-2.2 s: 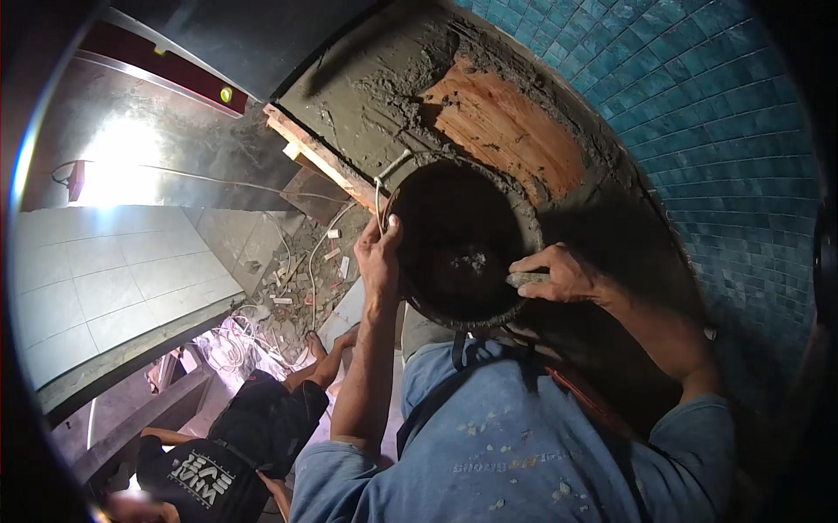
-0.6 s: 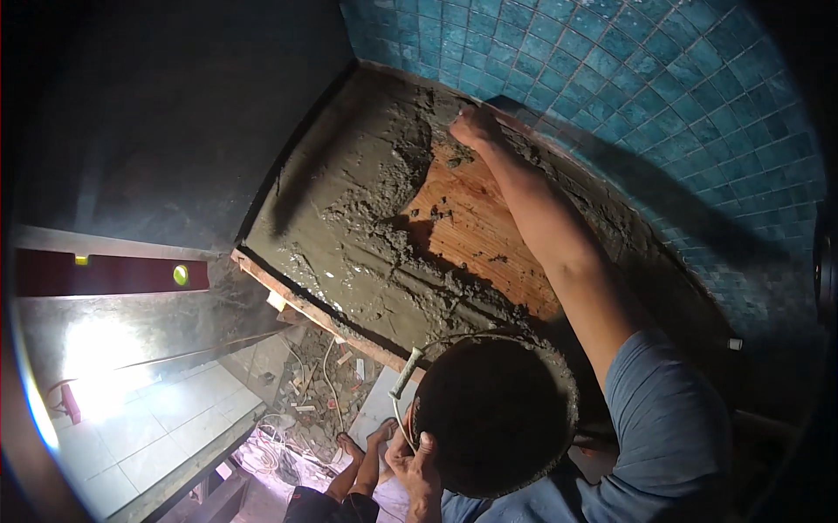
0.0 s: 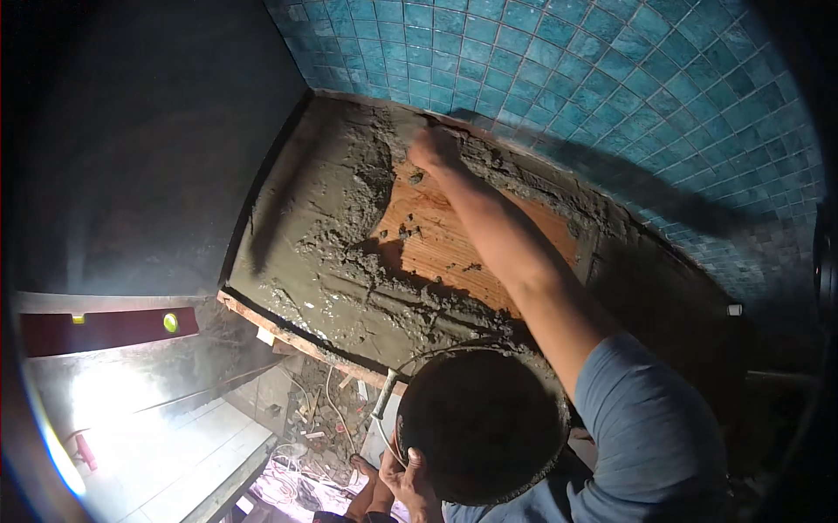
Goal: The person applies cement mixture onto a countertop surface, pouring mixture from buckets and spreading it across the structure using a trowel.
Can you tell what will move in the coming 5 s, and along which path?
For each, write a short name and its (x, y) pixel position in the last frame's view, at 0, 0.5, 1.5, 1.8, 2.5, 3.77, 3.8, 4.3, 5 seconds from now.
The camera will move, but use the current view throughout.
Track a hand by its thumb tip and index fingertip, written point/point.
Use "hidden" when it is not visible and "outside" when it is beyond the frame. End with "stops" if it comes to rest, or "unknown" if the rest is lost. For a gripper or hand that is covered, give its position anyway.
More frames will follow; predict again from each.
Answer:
red and white bucket: (481, 422) (482, 421) (483, 420) (482, 426) (511, 441) (469, 417) (456, 426) (468, 417) (474, 420)
pointed metal trowel: (422, 136) (510, 176) (576, 206) (603, 289) (546, 459) (607, 229) (592, 234) (574, 209) (620, 232)
left hand: (419, 442)/(407, 423) (410, 444)/(396, 424) (413, 440)/(396, 419) (421, 451)/(403, 427) (449, 466)/(433, 443) (405, 453)/(396, 433) (398, 458)/(387, 438) (408, 445)/(398, 428) (416, 446)/(408, 429)
right hand: (426, 147)/(427, 146) (511, 191)/(514, 189) (575, 214)/(578, 206) (621, 318)/(616, 299) (560, 476)/(552, 458) (592, 234)/(587, 239) (591, 239)/(584, 244) (566, 212)/(563, 214) (622, 242)/(621, 236)

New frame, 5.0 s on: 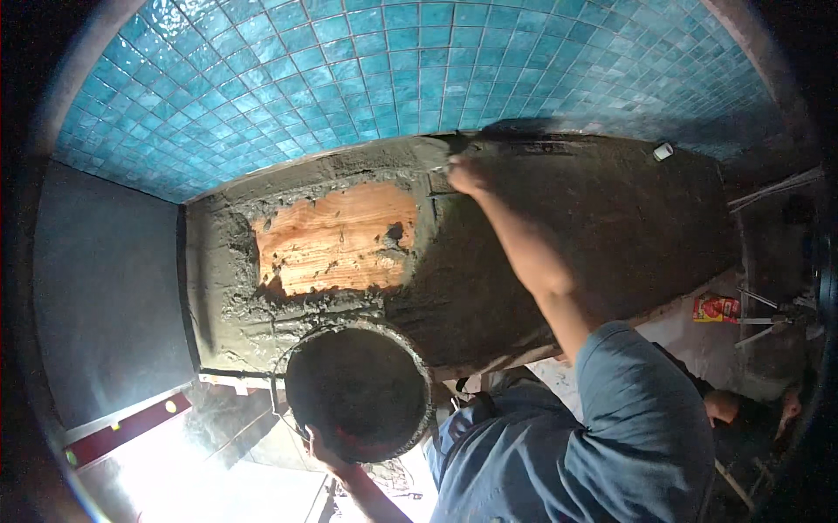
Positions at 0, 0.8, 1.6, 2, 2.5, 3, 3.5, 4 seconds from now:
red and white bucket: (359, 391) (346, 381) (374, 399) (382, 406) (352, 393) (335, 394) (374, 368) (385, 386)
pointed metal trowel: (441, 161) (534, 153) (391, 372) (430, 407) (514, 206) (539, 164) (442, 245) (421, 375)
left hand: (310, 424)/(312, 414) (302, 430)/(298, 419) (334, 433)/(319, 418) (338, 434)/(320, 417) (305, 427)/(300, 416) (292, 417)/(288, 408) (321, 408)/(313, 390) (330, 406)/(318, 386)
right hand: (446, 169)/(448, 163) (508, 166)/(512, 174) (416, 384)/(411, 374) (439, 406)/(433, 387) (540, 215)/(534, 206) (530, 174)/(532, 179) (471, 262)/(461, 246) (419, 383)/(422, 379)

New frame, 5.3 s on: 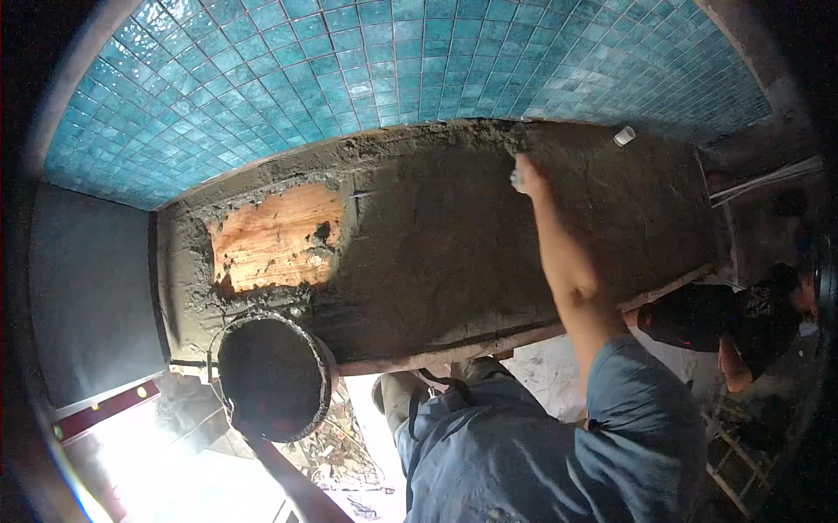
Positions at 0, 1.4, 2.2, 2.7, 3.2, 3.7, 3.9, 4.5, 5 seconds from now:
red and white bucket: (274, 375) (294, 368) (299, 372) (283, 362) (266, 382) (270, 386) (275, 376) (281, 376) (286, 364)
pointed metal trowel: (519, 154) (317, 300) (361, 372) (522, 168) (550, 159) (517, 151) (585, 156) (415, 244) (356, 329)
left hand: (238, 403)/(233, 396) (249, 400)/(245, 388) (255, 392)/(245, 375) (255, 386)/(246, 379) (243, 401)/(230, 395) (241, 389)/(229, 383) (243, 385)/(231, 378) (243, 399)/(240, 388) (248, 393)/(241, 381)
right hand: (509, 153)/(511, 158) (332, 315)/(338, 311) (376, 371)/(373, 352) (530, 176)/(528, 182) (543, 158)/(550, 158) (524, 161)/(528, 160) (569, 157)/(571, 165) (402, 246)/(416, 241) (347, 331)/(350, 326)

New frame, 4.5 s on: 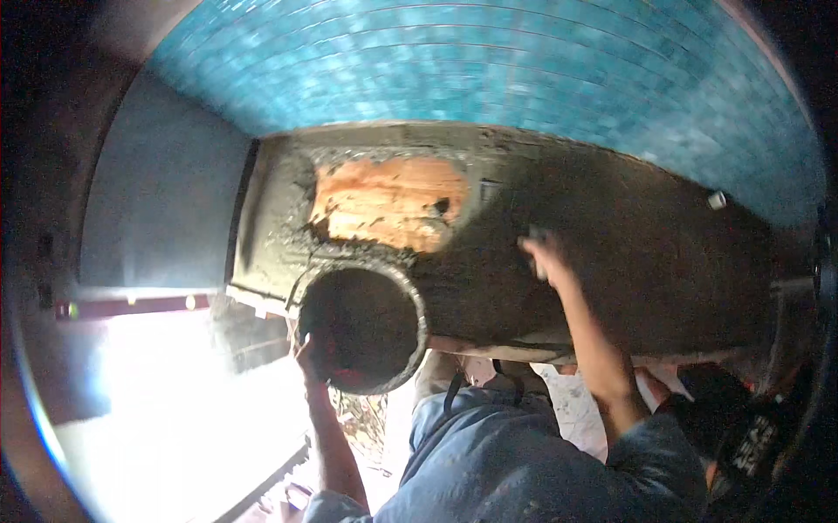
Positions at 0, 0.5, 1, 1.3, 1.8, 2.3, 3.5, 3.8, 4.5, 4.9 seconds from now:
red and white bucket: (361, 327) (376, 316) (361, 328) (366, 322) (506, 343) (605, 345) (584, 232) (544, 222) (533, 226) (529, 228)
pointed metal trowel: (532, 242) (466, 302) (446, 291) (449, 274) hidden hidden (656, 185) (603, 171) (611, 209) (646, 221)
left hand: (313, 337)/(311, 325) (321, 333)/(317, 318) (293, 353)/(304, 346) (331, 337)/(335, 351) (386, 465)/(404, 441) (633, 282)/(625, 288) (509, 241)/(512, 241) (480, 238)/(484, 243) (467, 233)/(470, 237) (468, 233)/(469, 233)
right hand: (522, 240)/(531, 240) (459, 301)/(458, 297) (440, 309)/(440, 302) (449, 296)/(451, 292) (501, 339)/(491, 327) (607, 342)/(602, 332) (643, 209)/(661, 202) (598, 179)/(610, 177) (604, 217)/(607, 215) (632, 232)/(619, 215)

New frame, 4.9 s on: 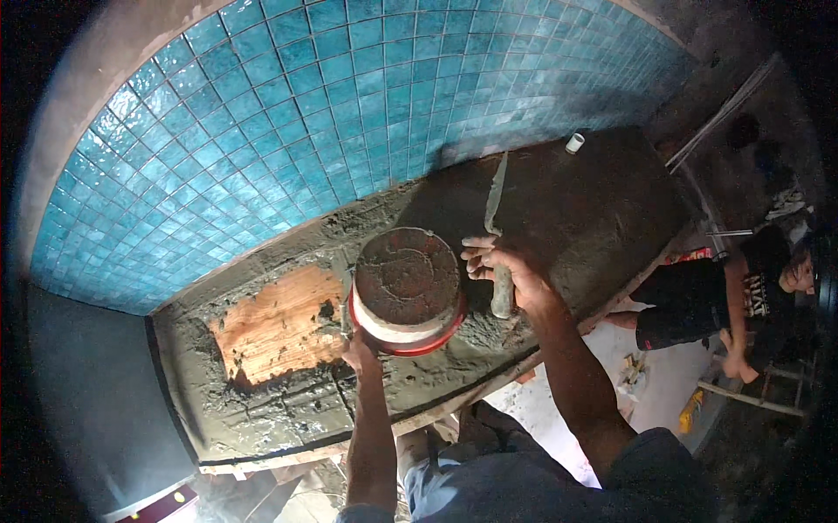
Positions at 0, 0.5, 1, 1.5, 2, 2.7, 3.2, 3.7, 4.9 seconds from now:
red and white bucket: (406, 290) (416, 288) (403, 276) (413, 330) (290, 438) (302, 503) (315, 506) (334, 498) (330, 495)
pointed metal trowel: (496, 233) (473, 248) (463, 225) (451, 346) (547, 311) (481, 294) (436, 315) (426, 241) (521, 322)
left hand: (357, 328)/(358, 326) (355, 331)/(353, 327) (348, 316)/(354, 315) (210, 350)/(239, 341) (185, 495)/(182, 478) outside outside outside outside
right hand: (487, 255)/(468, 244) (456, 252)/(458, 252) (452, 229)/(455, 233) (453, 318)/(442, 325) (551, 310)/(542, 316) (476, 292)/(472, 298) (457, 310)/(451, 298) (437, 251)/(442, 244) (511, 315)/(512, 320)

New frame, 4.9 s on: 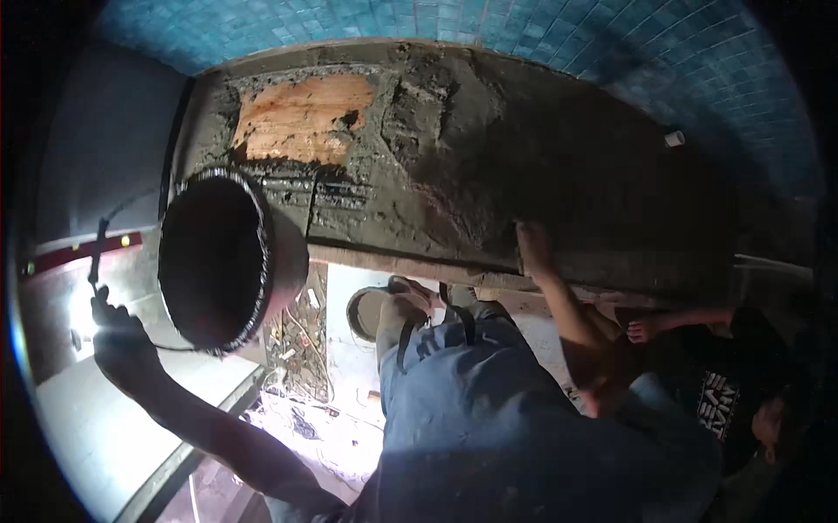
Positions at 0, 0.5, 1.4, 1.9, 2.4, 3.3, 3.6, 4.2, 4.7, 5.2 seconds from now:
red and white bucket: (229, 261) (250, 305) (318, 353) (340, 350) stops
pointed metal trowel: (516, 233) (424, 244) (375, 224) (392, 224) (421, 242) (446, 285) (413, 270) hidden hidden hidden
off-white bucket: (369, 314) (369, 314) (369, 314) (369, 314) (369, 314) (345, 338) (334, 393) (425, 347) (632, 260) (641, 206)
left hand: (108, 313)/(104, 292) (168, 373)/(155, 360) (302, 380)/(303, 379) (335, 367)/(334, 365) (363, 357)/(368, 355) (339, 348)/(349, 360) (285, 441)/(301, 454) outside/(343, 518) (687, 233)/(669, 238) (624, 164)/(615, 157)
right hand: (512, 219)/(510, 225) (443, 260)/(451, 255) (389, 237)/(393, 220) (391, 233)/(401, 223) (422, 254)/(430, 243) (454, 302)/(457, 289) (411, 306)/(409, 295) (454, 285)/(443, 276) (645, 271)/(637, 261) (687, 227)/(674, 223)

